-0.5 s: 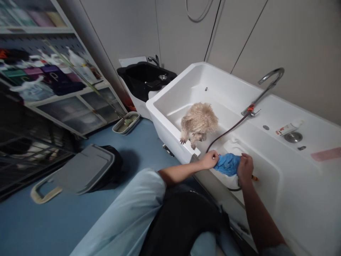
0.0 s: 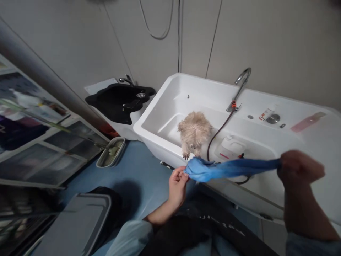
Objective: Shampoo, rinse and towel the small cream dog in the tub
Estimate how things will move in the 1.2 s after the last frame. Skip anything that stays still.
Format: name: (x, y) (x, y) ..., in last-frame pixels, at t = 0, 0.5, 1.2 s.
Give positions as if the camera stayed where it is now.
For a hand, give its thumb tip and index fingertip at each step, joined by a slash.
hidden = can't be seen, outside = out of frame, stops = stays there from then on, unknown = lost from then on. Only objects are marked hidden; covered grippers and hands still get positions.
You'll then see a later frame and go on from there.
blue towel: (226, 169) (186, 161) (197, 165)
small cream dog: (195, 132) (185, 135) (186, 141)
left hand: (185, 170)/(182, 168) (188, 151)/(178, 138) (175, 155)/(174, 158)

